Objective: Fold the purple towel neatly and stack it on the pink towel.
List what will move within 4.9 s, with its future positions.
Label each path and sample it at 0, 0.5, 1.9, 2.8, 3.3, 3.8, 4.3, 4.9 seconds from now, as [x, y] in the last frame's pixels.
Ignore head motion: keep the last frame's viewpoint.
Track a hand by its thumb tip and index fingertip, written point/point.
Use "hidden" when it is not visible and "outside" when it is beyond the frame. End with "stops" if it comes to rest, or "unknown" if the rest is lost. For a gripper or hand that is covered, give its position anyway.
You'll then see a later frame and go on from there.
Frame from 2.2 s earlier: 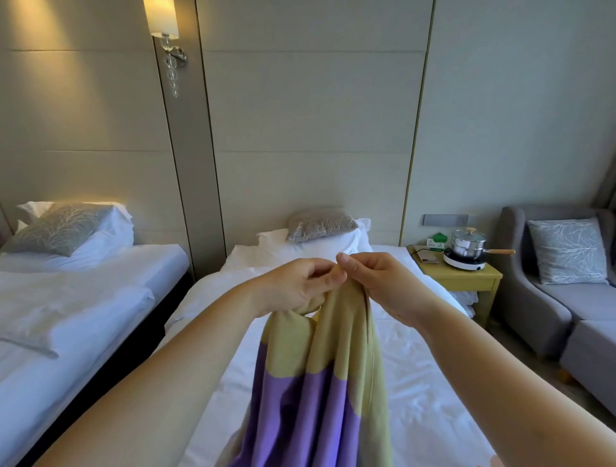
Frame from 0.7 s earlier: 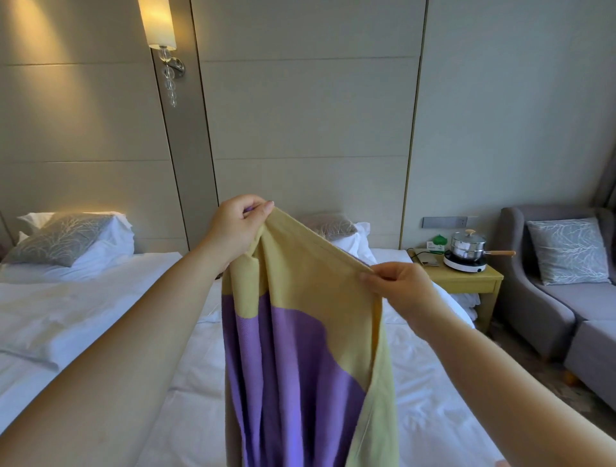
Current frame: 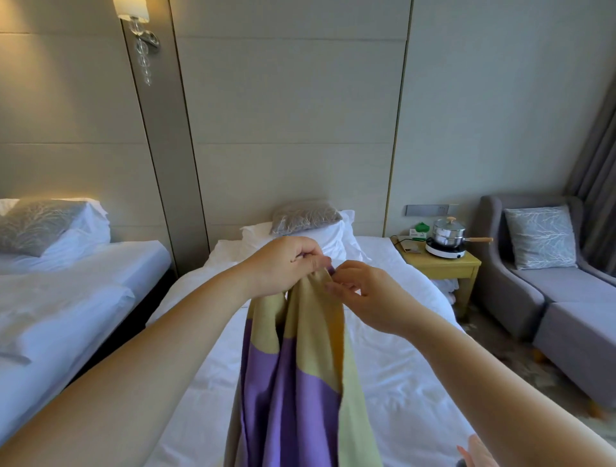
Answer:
purple and yellow towel: [303, 404] [292, 381] [293, 379] [292, 380] [280, 368] [293, 390] [304, 412] [307, 405]
left hand: [329, 255]/[323, 269] [286, 192]/[279, 213] [300, 201]/[298, 220] [330, 245]/[318, 235] [295, 202]/[291, 201] [275, 256]/[271, 232] [310, 255]/[320, 261] [320, 269]/[326, 253]
right hand: [326, 282]/[336, 300] [342, 287]/[358, 306] [316, 292]/[312, 285] [326, 262]/[321, 260] [314, 304]/[313, 312] [322, 285]/[327, 291] [343, 309]/[349, 313] [344, 289]/[340, 291]

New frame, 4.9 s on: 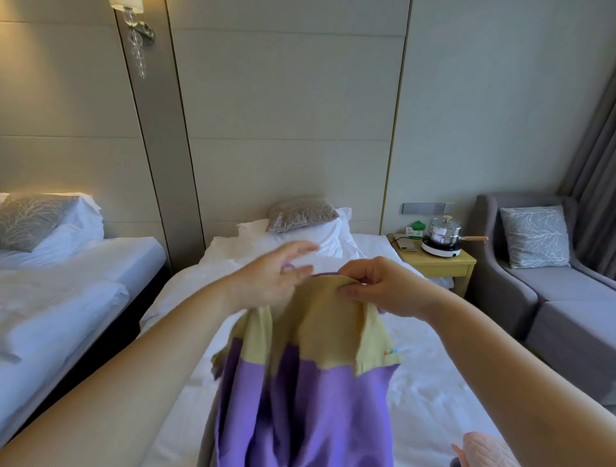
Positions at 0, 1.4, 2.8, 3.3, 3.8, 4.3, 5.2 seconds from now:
purple and yellow towel: [303, 404] [299, 401] [293, 464] [291, 252] [282, 330] [251, 350] [198, 435]
left hand: [317, 267]/[324, 250] [279, 278]/[271, 277] [270, 415]/[269, 412] [264, 228]/[262, 226] [215, 442]/[219, 438] [158, 460]/[164, 455] outside
right hand: [341, 288]/[337, 290] [357, 276]/[360, 271] [312, 434]/[320, 440] [318, 241]/[322, 242] [341, 452]/[335, 455] [205, 444]/[209, 402] outside

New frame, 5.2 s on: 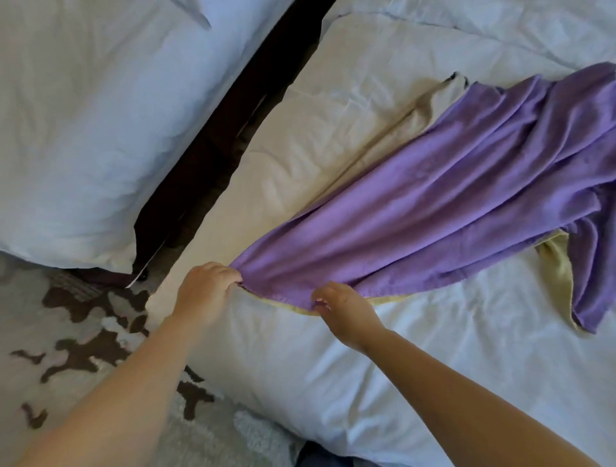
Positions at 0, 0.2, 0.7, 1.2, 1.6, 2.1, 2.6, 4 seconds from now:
purple and yellow towel: [452, 188] [463, 191] [451, 196] [470, 197] [515, 232] [507, 296] [506, 302] [415, 266]
left hand: [222, 287]/[239, 283] [269, 293]/[286, 275] [469, 291]/[464, 270] [461, 261]/[459, 257] [468, 330]/[457, 330] [435, 402]/[433, 405] [319, 323]/[281, 304] [201, 269]/[193, 253]
right hand: [318, 300]/[312, 293] [369, 296]/[364, 285] [554, 312]/[563, 305] [590, 300]/[585, 290] outside outside [494, 438]/[489, 411] [261, 314]/[268, 310]

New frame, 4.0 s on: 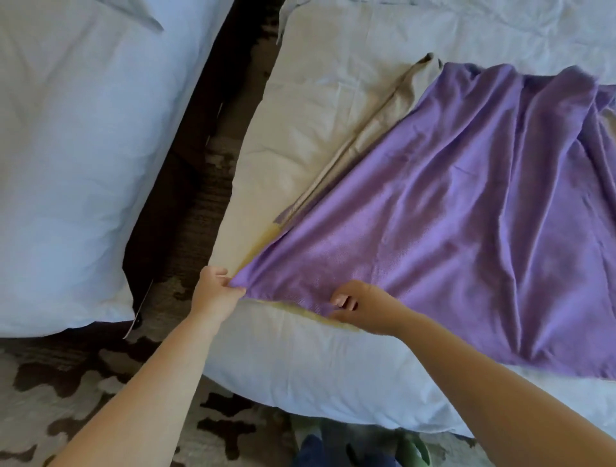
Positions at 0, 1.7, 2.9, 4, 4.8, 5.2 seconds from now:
purple and yellow towel: [481, 221] [471, 190] [416, 125] [403, 140] [389, 181] [418, 201]
left hand: [244, 286]/[227, 272] [407, 105]/[392, 100] [323, 72]/[322, 101] [282, 203]/[288, 220] [236, 280]/[224, 289] [229, 300]/[210, 288]
right hand: [331, 313]/[334, 307] [437, 59]/[435, 70] [342, 9]/[340, 9] [328, 198]/[327, 186] [292, 313]/[290, 302] [290, 331]/[290, 312]

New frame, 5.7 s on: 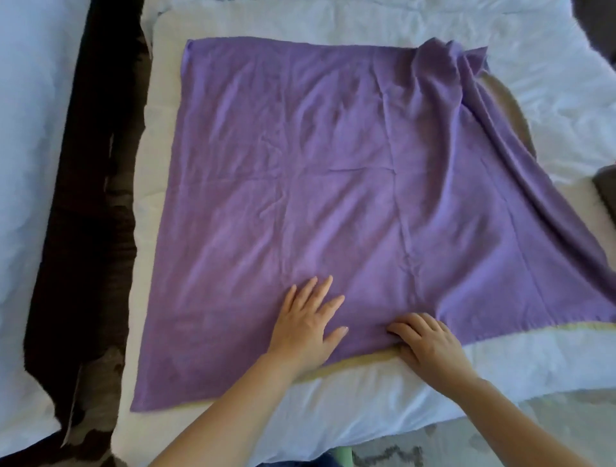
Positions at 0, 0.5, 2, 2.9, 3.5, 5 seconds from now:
purple and yellow towel: [346, 197] [383, 202] [467, 199] [455, 144] [431, 129] [476, 93]
left hand: [344, 325]/[343, 289] [469, 349]/[459, 303] [543, 281]/[539, 259] [462, 137]/[451, 116] [461, 88]/[449, 71] [490, 63]/[479, 53]
right hand: [403, 346]/[395, 335] [552, 321]/[540, 311] [606, 279]/[608, 251] [519, 131]/[515, 130] [511, 44]/[507, 47] [534, 54]/[541, 66]

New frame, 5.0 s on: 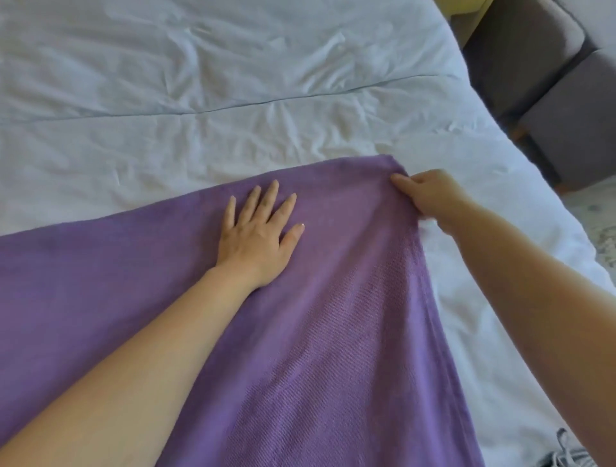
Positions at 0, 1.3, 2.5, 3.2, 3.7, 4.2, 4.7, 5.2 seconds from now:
purple and yellow towel: [212, 376] outside outside outside hidden hidden outside outside
left hand: [299, 223]/[291, 190] [371, 370]/[366, 316] outside outside outside outside outside unknown
right hand: [389, 179]/[401, 202] [439, 306]/[442, 327] outside outside outside outside outside outside

